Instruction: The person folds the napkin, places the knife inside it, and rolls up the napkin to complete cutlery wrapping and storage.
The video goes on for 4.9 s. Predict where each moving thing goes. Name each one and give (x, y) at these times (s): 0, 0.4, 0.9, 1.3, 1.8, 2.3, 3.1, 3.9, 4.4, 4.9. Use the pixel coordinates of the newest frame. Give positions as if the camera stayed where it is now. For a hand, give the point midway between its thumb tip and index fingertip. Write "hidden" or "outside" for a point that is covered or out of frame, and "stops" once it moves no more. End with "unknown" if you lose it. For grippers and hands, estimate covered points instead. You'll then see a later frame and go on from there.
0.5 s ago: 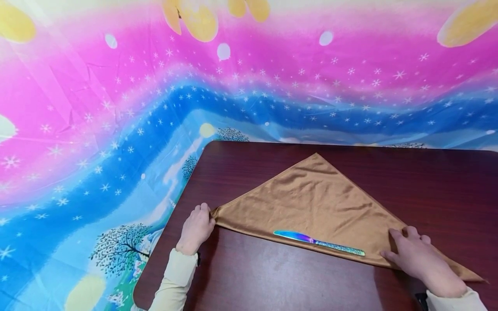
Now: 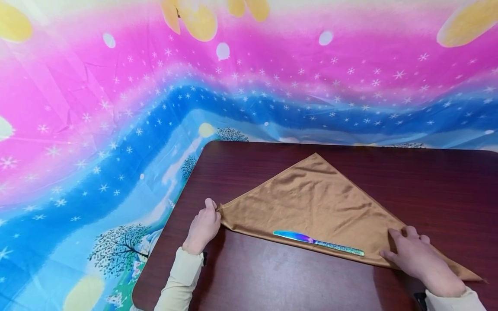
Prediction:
left hand: (218, 212) (223, 209) (227, 207) (230, 204) stops

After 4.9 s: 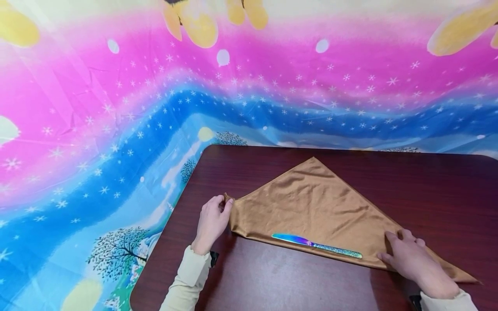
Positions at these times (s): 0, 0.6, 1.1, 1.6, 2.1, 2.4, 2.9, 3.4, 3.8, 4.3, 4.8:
left hand: (231, 205) (232, 203) (235, 200) (239, 199) (245, 197) (247, 196) (254, 196) (261, 196) (264, 197) (269, 198) (274, 198)

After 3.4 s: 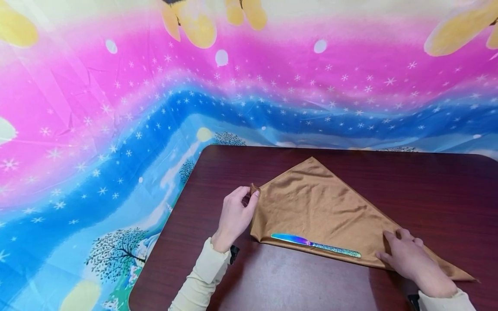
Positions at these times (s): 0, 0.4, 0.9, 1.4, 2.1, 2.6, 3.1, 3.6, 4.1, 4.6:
left hand: (260, 196) (263, 197) (268, 198) (273, 198) (283, 196) (286, 197) (292, 198) (299, 198) (307, 200) (315, 204)

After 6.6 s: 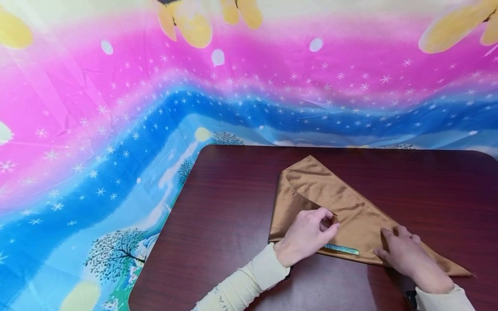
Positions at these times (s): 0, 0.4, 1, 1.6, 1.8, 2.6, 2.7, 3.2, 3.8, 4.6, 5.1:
left hand: (340, 225) (345, 228) (351, 237) (353, 249) (353, 251) (318, 246) (313, 247) (307, 247) (307, 249) (304, 245) (303, 248)

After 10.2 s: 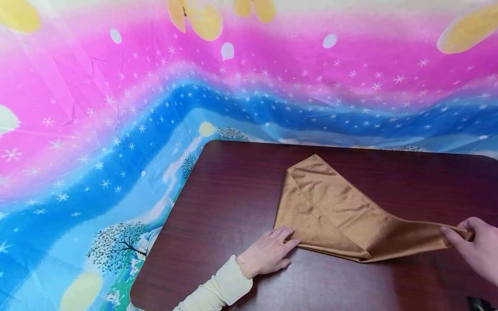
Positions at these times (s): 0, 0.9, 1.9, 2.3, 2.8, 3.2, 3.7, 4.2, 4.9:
golden-brown satin napkin: (333, 213) (332, 213) (328, 212) (327, 212) (327, 211) (325, 211) (323, 211) stops
right hand: (459, 229) (442, 215) (404, 208) (392, 207) (382, 205) (377, 203) (368, 202) (360, 201) (351, 201)

